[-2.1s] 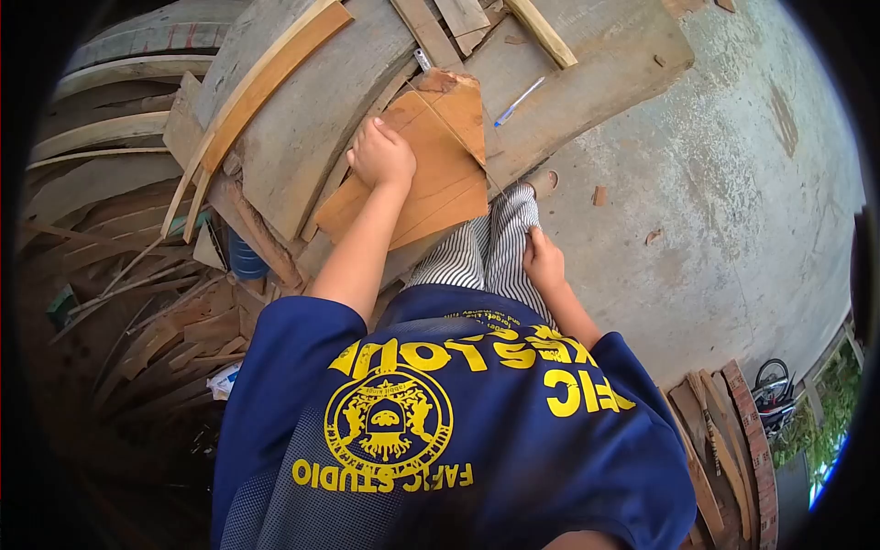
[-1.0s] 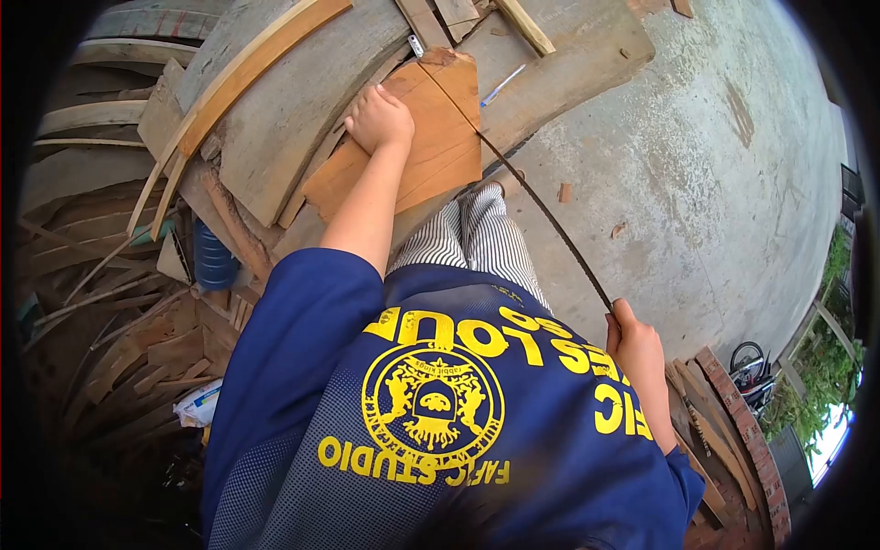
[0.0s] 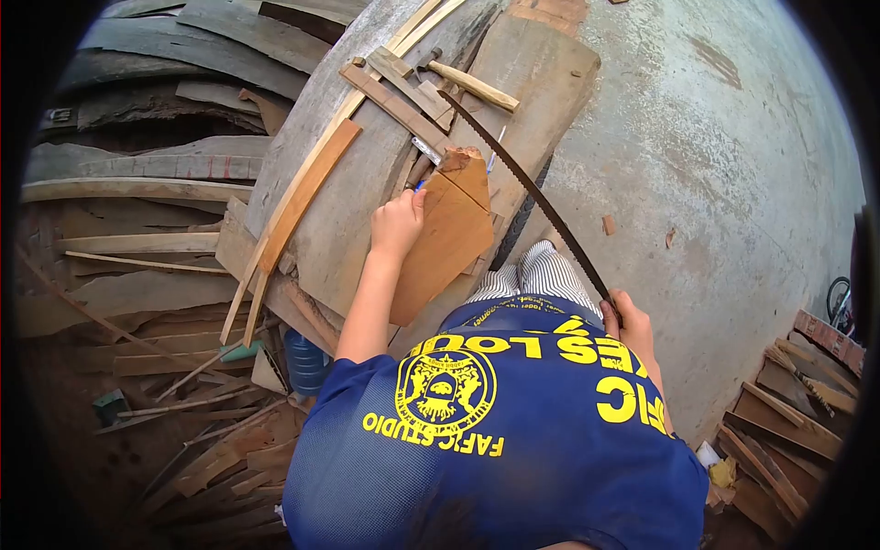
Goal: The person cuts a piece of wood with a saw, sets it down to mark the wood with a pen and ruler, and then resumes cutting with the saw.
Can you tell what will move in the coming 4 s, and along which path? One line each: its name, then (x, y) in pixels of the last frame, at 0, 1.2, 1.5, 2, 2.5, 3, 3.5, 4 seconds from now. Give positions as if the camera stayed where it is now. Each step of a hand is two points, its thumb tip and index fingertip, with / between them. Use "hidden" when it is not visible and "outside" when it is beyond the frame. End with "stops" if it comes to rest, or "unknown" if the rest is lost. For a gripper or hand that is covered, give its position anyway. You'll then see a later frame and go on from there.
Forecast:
curved hand saw: (540, 201) (500, 223) (476, 217) (663, 166) (732, 137) (780, 185) (780, 188) (766, 190)
wide orange-brown wooden board: (443, 234) (423, 245) (429, 226) (576, 218) (614, 253) (659, 268) (658, 265) (652, 272)
small wood block with grid lines: hidden (468, 238) (468, 238) (468, 238) (468, 238) (473, 234) (462, 231) (447, 212)
left hand: (422, 192)/(411, 206) (425, 230)/(389, 237) (421, 217)/(388, 229) (557, 251)/(512, 252) (589, 259)/(568, 243) (472, 242)/(435, 223) (453, 224)/(440, 227) (431, 205)/(424, 206)
right hand: (603, 304)/(607, 300) (579, 297)/(580, 285) (574, 305)/(575, 295) (649, 218)/(627, 207) (671, 255)/(668, 246) (723, 279)/(721, 273) (722, 277)/(718, 272) (715, 278)/(712, 272)

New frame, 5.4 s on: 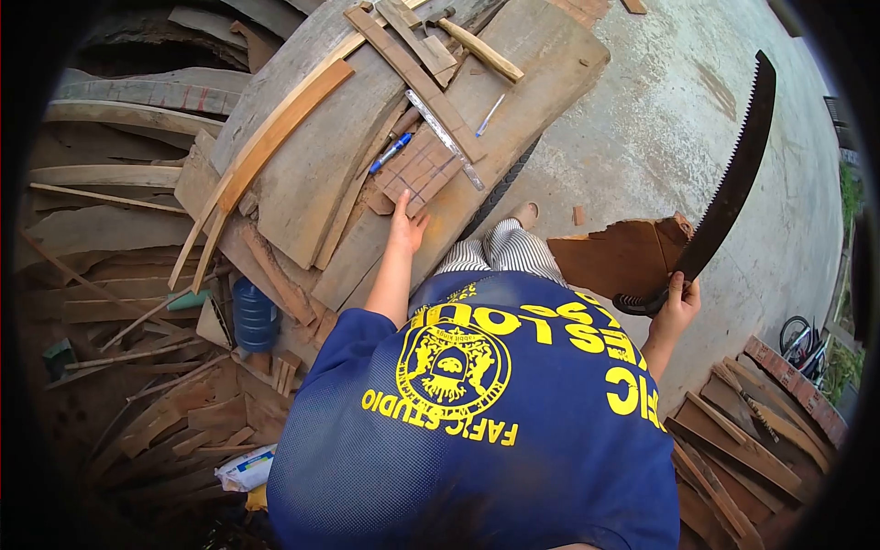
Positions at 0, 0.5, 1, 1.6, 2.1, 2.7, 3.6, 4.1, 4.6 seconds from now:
curved hand saw: (727, 199) (713, 185) (692, 182) (735, 162) (468, 96) (439, 132) (466, 178) (469, 180) (474, 157)
wide orange-brown wooden board: (622, 258) (615, 254) (606, 253) (570, 221) (398, 188) (400, 188) (403, 190) (404, 191) (383, 199)
small wood block with grid lines: (418, 172) (388, 177) (390, 175) (388, 176) hidden hidden hidden hidden hidden
left hand: (403, 191)/(408, 194) (373, 201)/(384, 200) (377, 194)/(387, 198) (389, 190)/(367, 181) (324, 189)/(324, 219) (357, 174)/(343, 170) (393, 138)/(382, 140) (392, 137)/(381, 139) (392, 144)/(377, 134)
right hand: (678, 271)/(673, 274) (665, 266)/(663, 266) (652, 266)/(653, 263) (666, 227)/(658, 224) (470, 132)/(464, 141) (487, 187)/(491, 177) (519, 244)/(516, 223) (526, 250)/(525, 230) (535, 242)/(532, 221)

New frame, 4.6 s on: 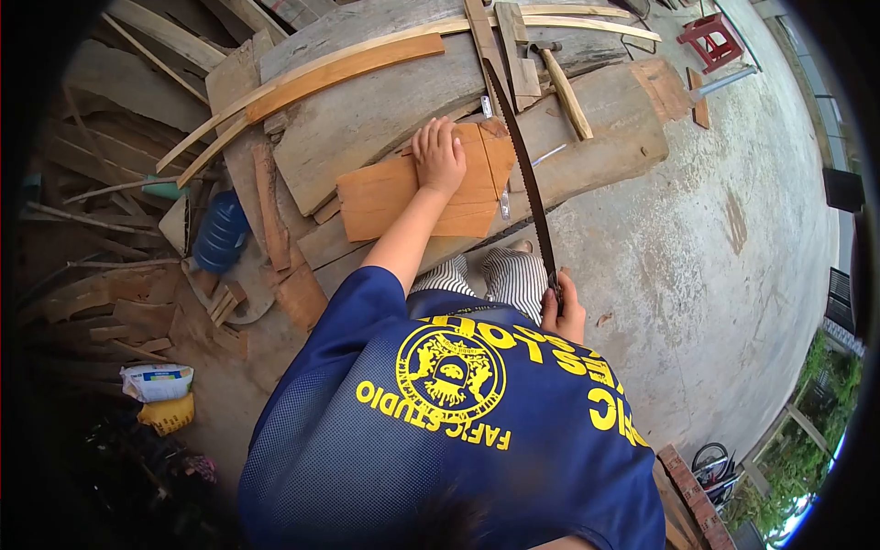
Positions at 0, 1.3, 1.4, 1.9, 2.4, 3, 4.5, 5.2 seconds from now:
curved hand saw: (532, 192) (513, 181) (511, 177) (506, 170) (529, 151) (637, 182) (656, 197) (644, 294)
white ballpoint pen with blue cap: (549, 154) (549, 154) (549, 154) (549, 154) (549, 154) (549, 154) (448, 310) (541, 279)
left hand: (455, 140)/(447, 123) (469, 234)/(429, 230) (469, 229)/(428, 228) (470, 234)/(429, 230) (467, 232)/(428, 227) (553, 195)/(550, 187) (449, 325)/(444, 325) (524, 288)/(522, 280)
right hand: (549, 293)/(555, 274) (591, 213)/(582, 199) (590, 208)/(580, 192) (587, 199)/(577, 185) (602, 189)/(595, 177) (668, 241)/(668, 231) (668, 257)/(669, 249) (631, 354)/(642, 340)

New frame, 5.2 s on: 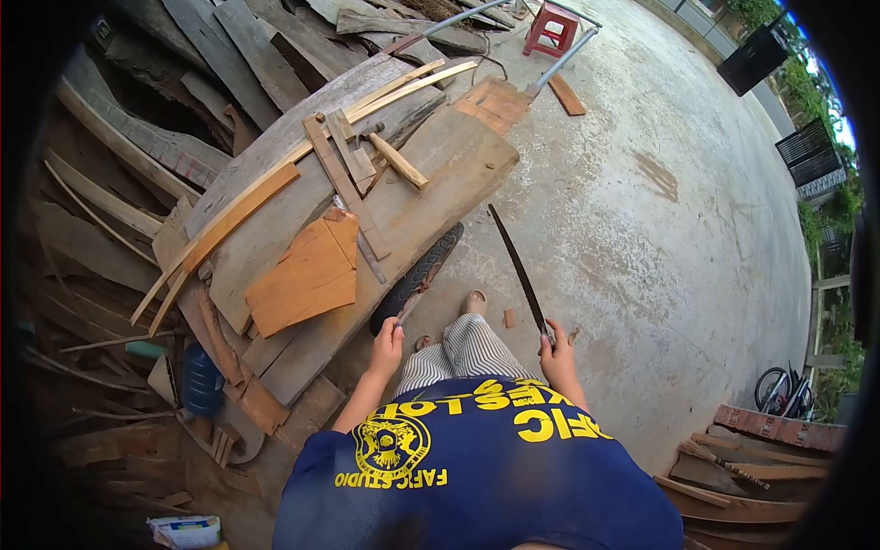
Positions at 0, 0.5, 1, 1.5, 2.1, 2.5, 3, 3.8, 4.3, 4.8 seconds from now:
curved hand saw: (524, 279) (510, 294) (525, 299) (471, 345) (473, 366) (478, 359) (480, 364) (435, 260) (347, 251) (343, 252)
white ballpoint pen with blue cap: (404, 312) (365, 396) (375, 476) hidden hidden hidden hidden hidden hidden hidden
left hand: (400, 328)/(399, 322) (374, 408)/(374, 405) (378, 477)/(384, 472) outside (329, 541)/(337, 533) (311, 515)/(319, 510) (309, 495)/(311, 494) (265, 390)/(271, 390) (317, 241)/(299, 229) (315, 239)/(301, 238)
right hand: (545, 340)/(551, 322) (544, 336)/(545, 325) (550, 331)/(554, 324) (498, 377)/(505, 367) (494, 402)/(502, 392) (496, 398)/(504, 389) (493, 407)/(503, 397) (475, 318)/(476, 304) (398, 306)/(384, 275) (385, 311)/(371, 278)

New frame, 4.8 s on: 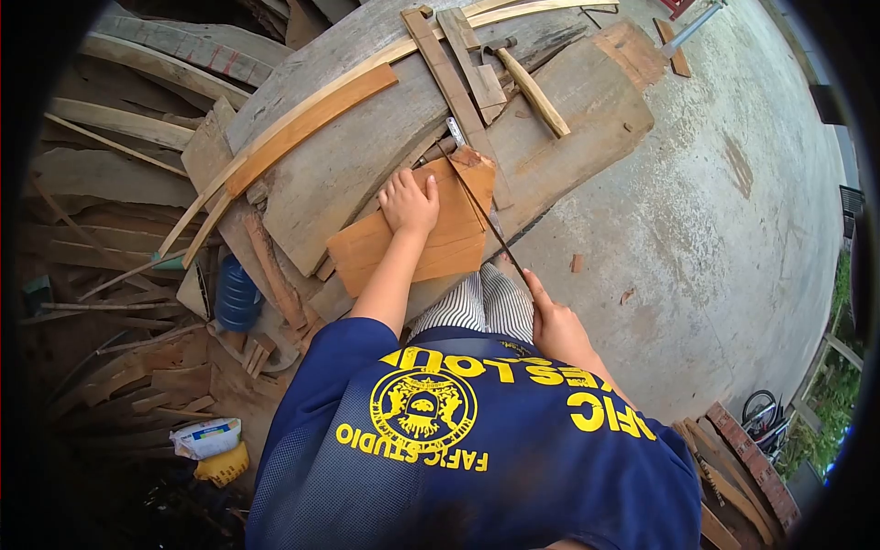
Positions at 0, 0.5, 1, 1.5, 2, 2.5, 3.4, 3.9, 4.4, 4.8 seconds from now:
curved hand saw: (491, 224) (490, 218) (494, 218) (486, 212) (480, 202) (511, 223) (500, 223) (514, 239) (495, 217) (520, 244)
left hand: (431, 180)/(409, 174) (422, 176)/(405, 179) (416, 173)/(401, 180) (418, 170)/(407, 174) (423, 170)/(404, 173) (418, 166)/(394, 174) (423, 168)/(402, 171) (428, 172)/(403, 174) (430, 167)/(404, 168) (410, 168)/(406, 171)
right hand: (538, 313)/(528, 270) (528, 294)/(520, 253) (542, 294)/(532, 259) (530, 291)/(521, 254) (519, 271)/(511, 237) (569, 295)/(561, 264) (550, 305)/(542, 271) (562, 306)/(550, 276) (538, 283)/(529, 249) (566, 321)/(558, 283)

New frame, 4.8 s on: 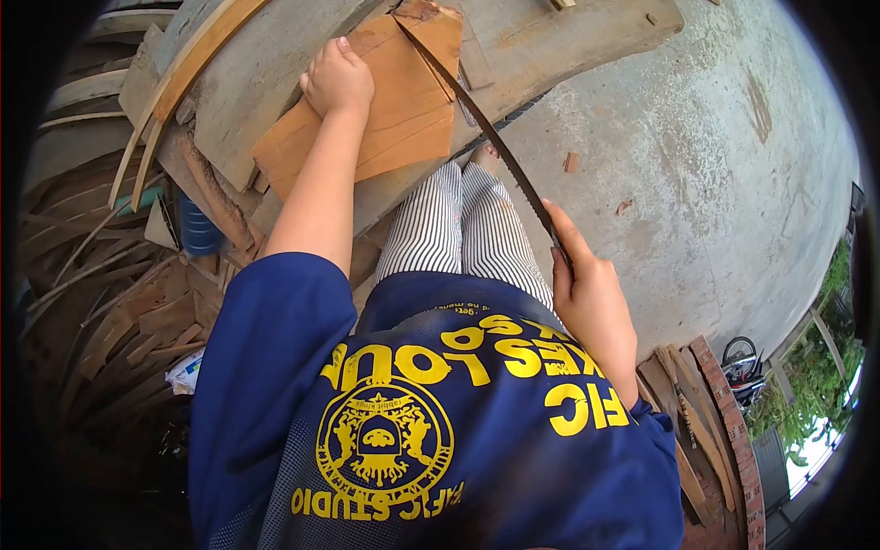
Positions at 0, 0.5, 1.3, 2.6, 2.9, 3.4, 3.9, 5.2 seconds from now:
curved hand saw: (492, 135) (487, 143) (447, 87) (456, 103) (488, 162) (476, 147) (476, 127) (451, 82)
right hand: (556, 254)/(548, 199) (537, 251)/(528, 196) (482, 160)/(479, 120) (486, 170)/(491, 159) (536, 249)/(540, 245) (524, 231)/(530, 228) (514, 218)/(517, 215) (476, 157)/(484, 163)

